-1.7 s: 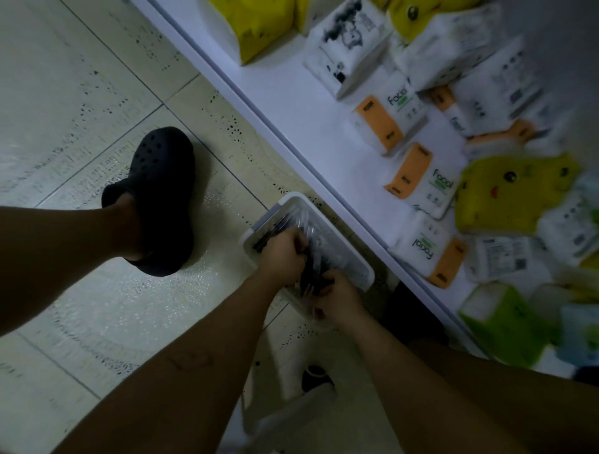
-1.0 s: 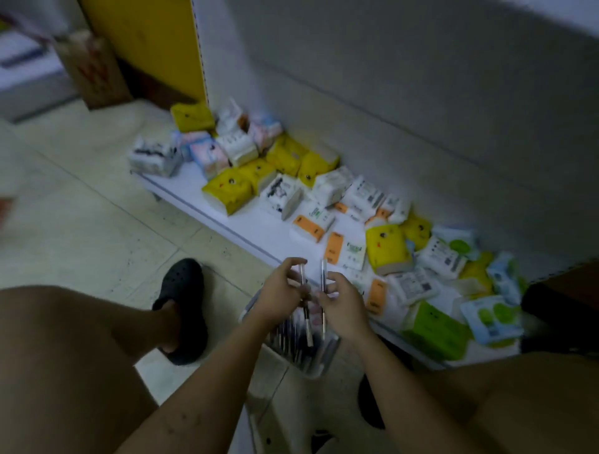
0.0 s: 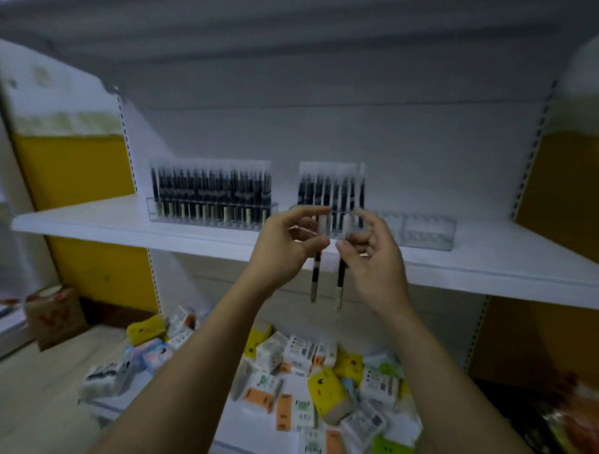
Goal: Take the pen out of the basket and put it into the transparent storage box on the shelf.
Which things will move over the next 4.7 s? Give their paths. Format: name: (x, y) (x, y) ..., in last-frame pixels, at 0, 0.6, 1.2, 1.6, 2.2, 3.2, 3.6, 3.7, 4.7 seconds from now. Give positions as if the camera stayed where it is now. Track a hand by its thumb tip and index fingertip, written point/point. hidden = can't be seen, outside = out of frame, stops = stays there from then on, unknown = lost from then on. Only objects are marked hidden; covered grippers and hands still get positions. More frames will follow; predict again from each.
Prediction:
black pen with clear cap: (317, 259) (352, 182) (354, 181) (353, 194) (351, 197) (352, 198) hidden hidden hidden
black pen with clear cap: (343, 265) (381, 191) (367, 192) (363, 202) (361, 201) (359, 202) (359, 202) (359, 202) hidden
left hand: (329, 238)/(333, 208) (362, 156)/(361, 141) (360, 148)/(357, 137) (365, 164)/(360, 158) (360, 159)/(355, 157) (347, 196)/(349, 159) (287, 288)/(281, 251) (271, 331)/(266, 296) outside
right hand: (340, 238)/(351, 208) (385, 165)/(394, 139) (369, 166)/(374, 144) (364, 180)/(367, 152) (361, 189)/(363, 157) (353, 207)/(378, 159) (299, 280)/(306, 243) (288, 324)/(294, 287) outside

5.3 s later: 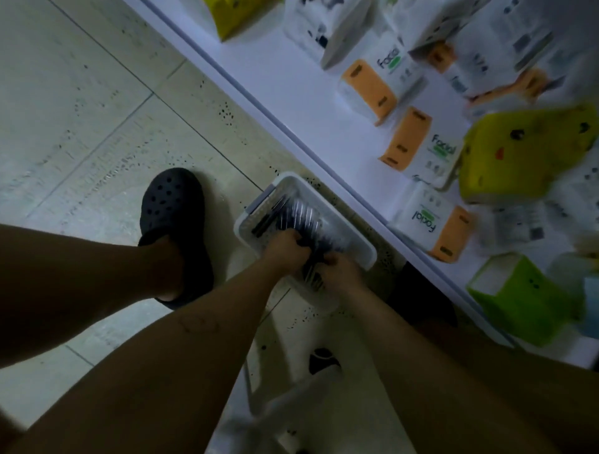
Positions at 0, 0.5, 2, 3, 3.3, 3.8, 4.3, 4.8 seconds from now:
left hand: (307, 251)/(302, 245) (320, 247)/(314, 244) (498, 242)/(492, 164) unknown
right hand: (319, 266)/(316, 273) (319, 260)/(316, 272) (484, 260)/(536, 199) unknown

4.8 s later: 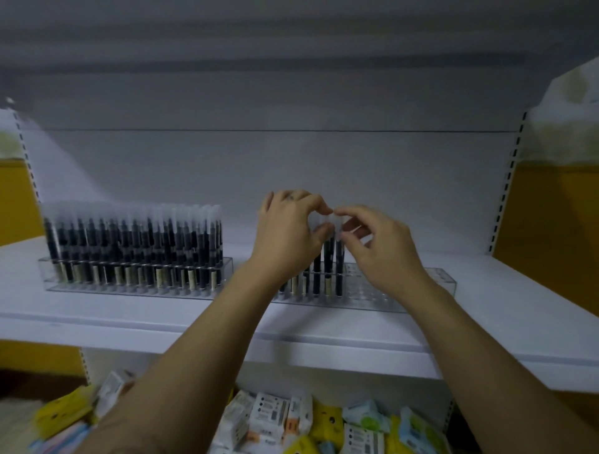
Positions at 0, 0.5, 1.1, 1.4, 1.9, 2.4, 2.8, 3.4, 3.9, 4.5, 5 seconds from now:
left hand: (333, 220)/(327, 209) (316, 259)/(317, 209) outside/(177, 408) outside outside outside outside outside outside outside outside
right hand: (339, 231)/(333, 210) (327, 261)/(328, 210) outside/(190, 403) outside outside outside outside outside outside outside outside

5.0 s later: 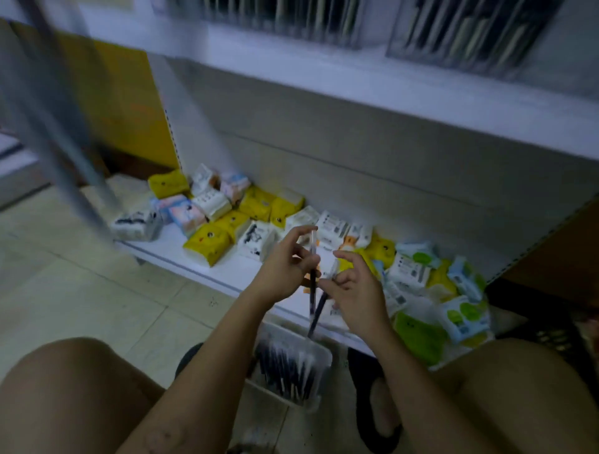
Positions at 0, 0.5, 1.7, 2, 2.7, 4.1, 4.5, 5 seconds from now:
black pen with clear cap: (313, 276) (440, 159) outside outside outside outside hidden hidden
black pen with clear cap: (322, 301) (450, 181) outside outside (577, 3) outside stops
left hand: (316, 257)/(318, 231) (465, 129)/(499, 72) outside outside outside outside (321, 169)/(321, 119) (292, 326)/(286, 296)
right hand: (318, 278)/(330, 256) (457, 140)/(501, 87) outside outside outside outside (341, 154)/(341, 96) (296, 337)/(295, 307)

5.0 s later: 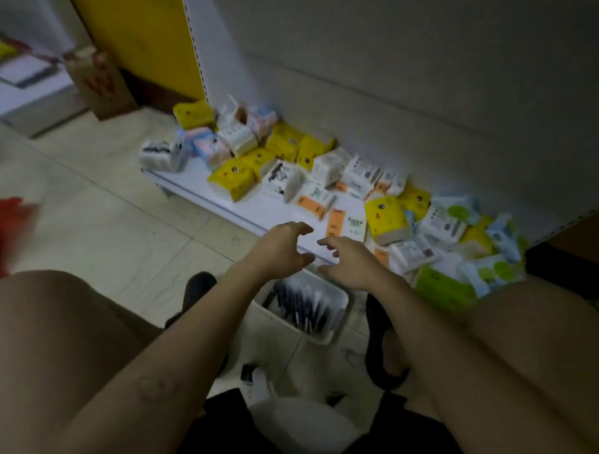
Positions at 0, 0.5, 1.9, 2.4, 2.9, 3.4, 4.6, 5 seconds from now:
black pen with clear cap: hidden hidden (300, 309) (297, 297) (291, 261) (344, 130) hidden outside
black pen with clear cap: hidden hidden (309, 316) (316, 305) (315, 268) (365, 151) outside outside
left hand: (314, 255)/(310, 226) (300, 294)/(298, 294) (301, 302)/(299, 297) (299, 292)/(292, 267) (289, 226)/(295, 222) (361, 82)/(369, 63) unknown
right hand: (316, 267)/(318, 239) (311, 299)/(312, 301) (304, 300)/(296, 303) (310, 294)/(318, 265) (311, 246)/(309, 230) (359, 110)/(373, 73) unknown

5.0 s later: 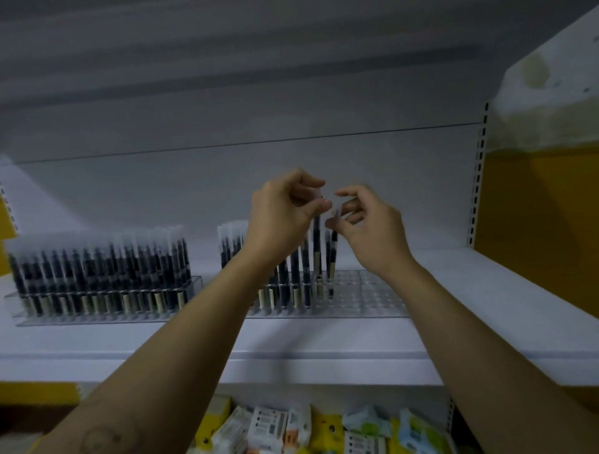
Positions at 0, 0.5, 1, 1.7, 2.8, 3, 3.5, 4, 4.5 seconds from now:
black pen with clear cap: (317, 239) (314, 253) (317, 259) hidden hidden hidden hidden hidden hidden
black pen with clear cap: (334, 246) (329, 262) (329, 261) (329, 261) hidden hidden hidden hidden hidden
left hand: (330, 200)/(324, 185) (330, 217)/(317, 214) (328, 233)/(324, 208) (182, 350)/(181, 304) outside outside outside outside outside
right hand: (326, 217)/(335, 192) (325, 248)/(324, 215) (322, 249)/(329, 202) (179, 358)/(181, 292) outside outside outside outside outside

